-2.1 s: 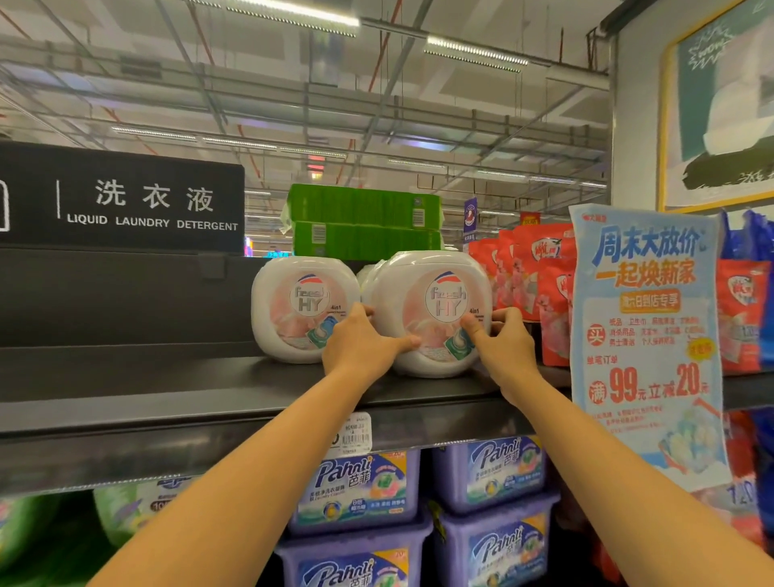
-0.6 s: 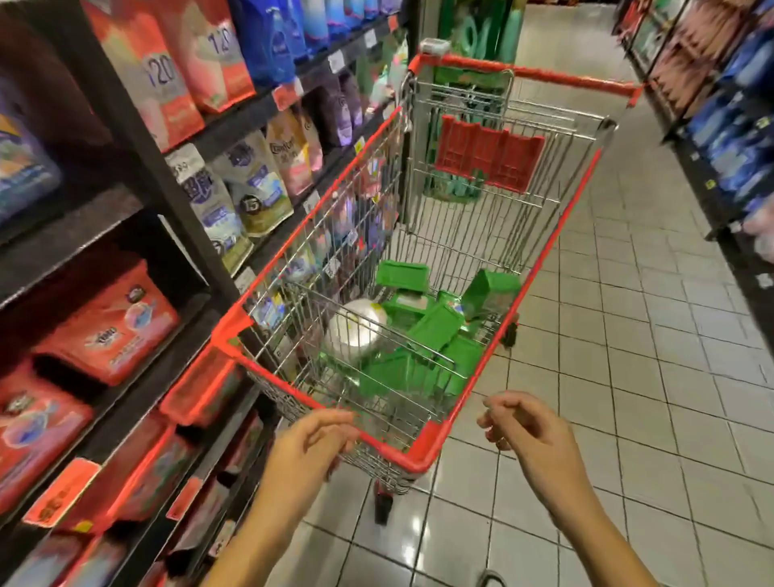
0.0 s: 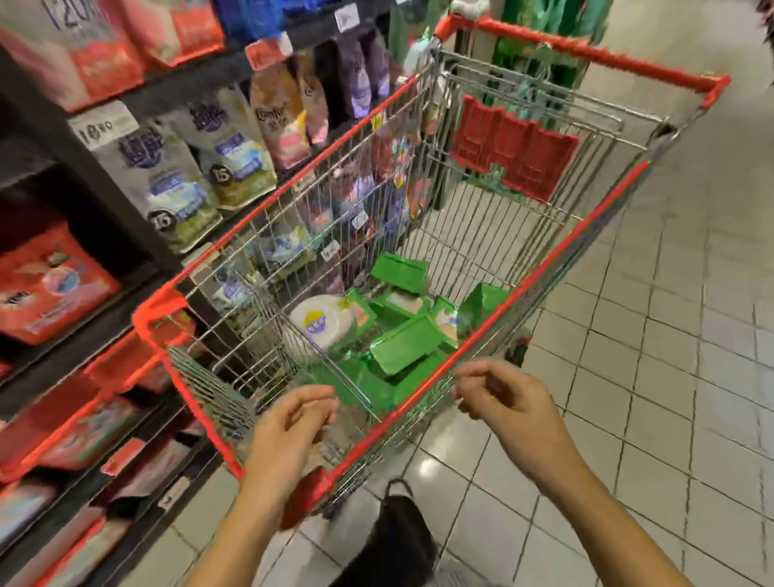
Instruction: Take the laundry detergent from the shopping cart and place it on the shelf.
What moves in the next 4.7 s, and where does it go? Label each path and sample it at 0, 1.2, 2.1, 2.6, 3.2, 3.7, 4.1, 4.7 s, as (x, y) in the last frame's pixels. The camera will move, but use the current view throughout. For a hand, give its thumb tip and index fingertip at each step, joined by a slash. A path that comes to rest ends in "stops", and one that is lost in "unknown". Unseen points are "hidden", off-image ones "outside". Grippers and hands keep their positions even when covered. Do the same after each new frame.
white Fresh HY detergent tub: (318, 327) (320, 320) (365, 306) (379, 277) (372, 239) (361, 239) (305, 278) outside
left hand: (326, 399)/(337, 389) (307, 310)/(320, 308) (337, 298)/(352, 316) (352, 254)/(359, 286) (354, 225)/(324, 221) (351, 212)/(300, 216) (284, 268)/(224, 283) outside
right hand: (460, 376)/(448, 372) (362, 271)/(363, 275) (376, 276)/(364, 270) (415, 268)/(368, 222) (404, 193)/(375, 205) (375, 191)/(359, 200) (316, 202)/(293, 216) outside

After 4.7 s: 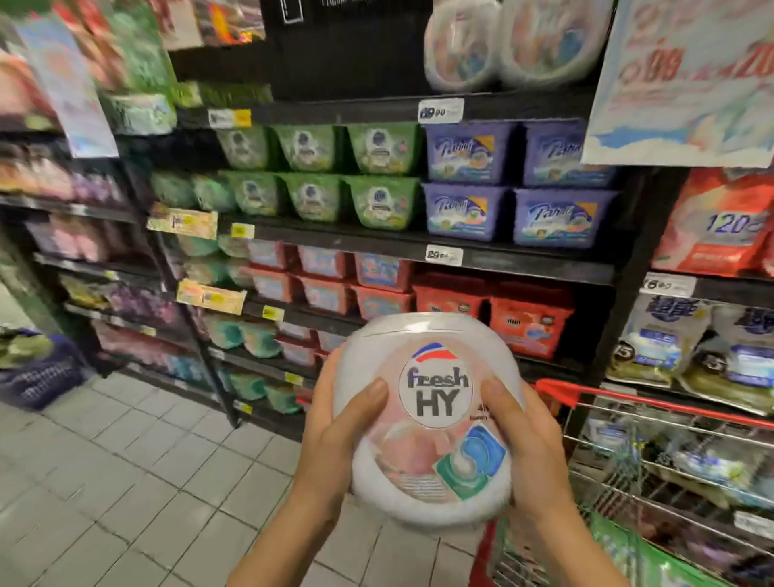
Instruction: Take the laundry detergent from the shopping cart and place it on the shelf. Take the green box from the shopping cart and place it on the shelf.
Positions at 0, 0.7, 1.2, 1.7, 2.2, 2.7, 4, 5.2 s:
white Fresh HY detergent tub: (429, 418) (378, 173) (361, 42) (398, 34) (423, 36) (424, 35) (416, 34) hidden
white Fresh HY detergent tub: (554, 36) (554, 36) (554, 36) (554, 36) (554, 36) (547, 32) (505, 24) hidden
left hand: (385, 389)/(369, 344) (340, 139)/(343, 114) (318, 20)/outside (364, 14)/outside (400, 19)/outside (429, 50)/(389, 4) (416, 49)/(407, 27) (438, 519)/(452, 526)
right hand: (485, 393)/(473, 372) (415, 136)/(422, 135) (386, 2)/(399, 7) (423, 16)/(438, 4) (446, 27)/(464, 17) (521, 56)/outside (516, 76)/(534, 37) outside

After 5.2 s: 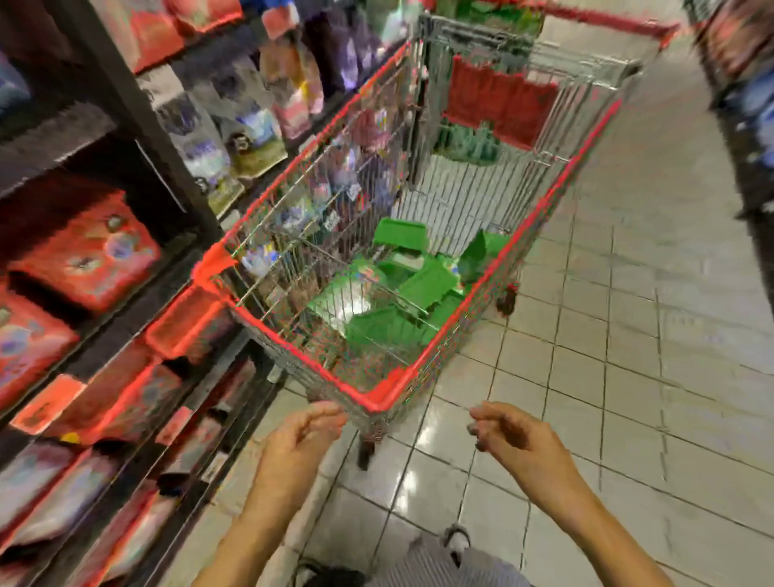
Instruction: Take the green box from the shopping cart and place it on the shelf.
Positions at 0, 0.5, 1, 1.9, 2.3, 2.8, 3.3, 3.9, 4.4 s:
green detergent pod box: (427, 286) (427, 286) (427, 286) (426, 288) (425, 288) (406, 217) (412, 152) (420, 163) (453, 195)
left hand: (333, 425)/(341, 411) (478, 324)/(491, 308) (443, 197)/(451, 182) (419, 302)/(397, 306) (432, 301)/(393, 295) (415, 245)/(369, 219) (389, 148)/(371, 167) (418, 145)/(373, 194) (496, 173)/(406, 245)
right hand: (476, 430)/(468, 422) (578, 329)/(573, 313) (536, 147)/(537, 131) (445, 265)/(437, 263) (450, 285)/(429, 271) (439, 216)/(410, 200) (421, 124)/(406, 138) (432, 146)/(392, 152) (487, 195)/(428, 154)

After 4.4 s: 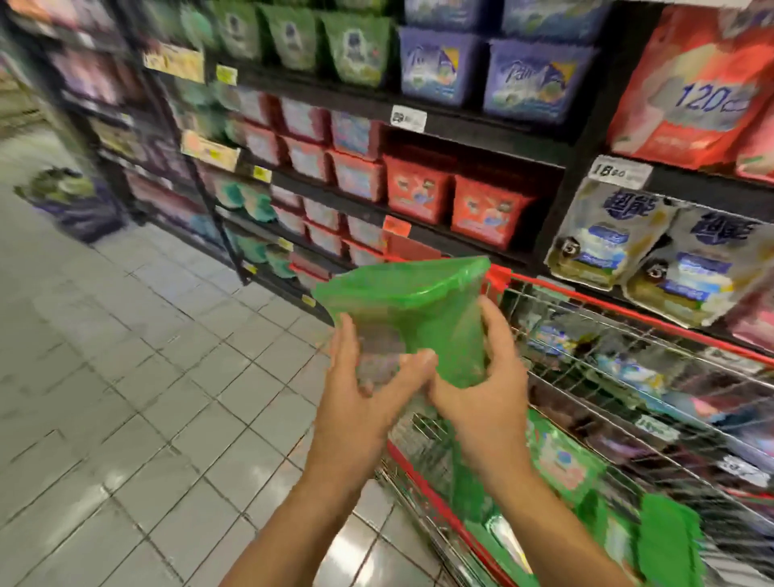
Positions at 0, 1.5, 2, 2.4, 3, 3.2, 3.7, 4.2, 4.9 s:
green detergent pod box: (409, 327) (165, 174) (164, 112) (154, 1) outside outside outside outside outside
left hand: (430, 368)/(378, 306) (124, 155)/(142, 165) (124, 90)/(143, 94) outside outside outside outside outside outside
right hand: (414, 369)/(457, 301) (162, 147)/(200, 122) (163, 95)/(202, 82) outside outside outside outside outside outside

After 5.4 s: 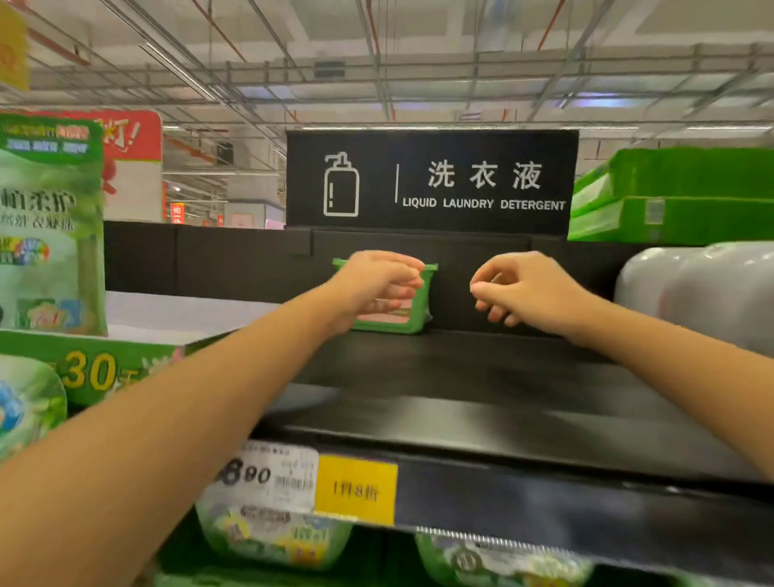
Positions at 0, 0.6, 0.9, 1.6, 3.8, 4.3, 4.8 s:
left hand: (416, 278)/(428, 270) outside/(485, 571) outside unknown
right hand: (475, 290)/(469, 291) (737, 579)/outside outside unknown

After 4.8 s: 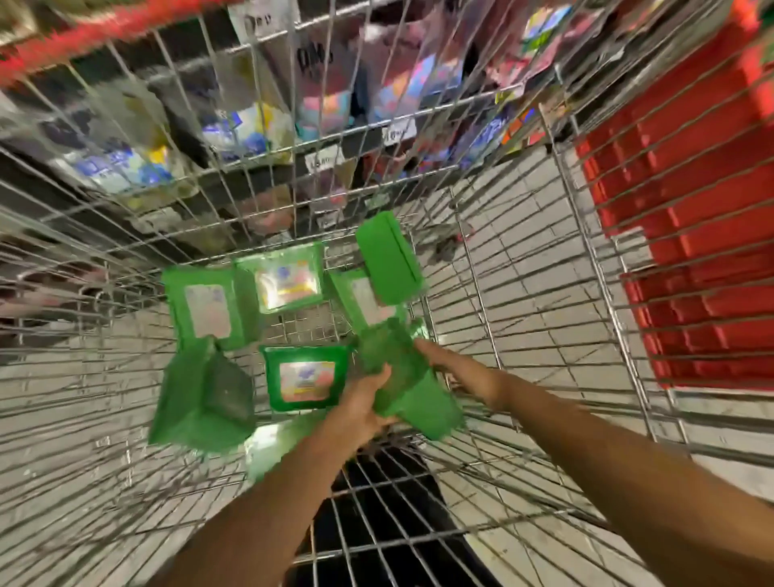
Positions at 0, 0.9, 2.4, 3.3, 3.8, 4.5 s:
green detergent pod box: (406, 378) (367, 364) (350, 248) (268, 323) outside hidden
left hand: (394, 370)/(396, 368) (214, 335)/(309, 337) (341, 306)/(210, 185) (187, 403)/(85, 224) unknown
right hand: (419, 345)/(401, 353) (420, 280)/(400, 284) (408, 270)/(371, 210) (330, 321)/(336, 237) outside unknown

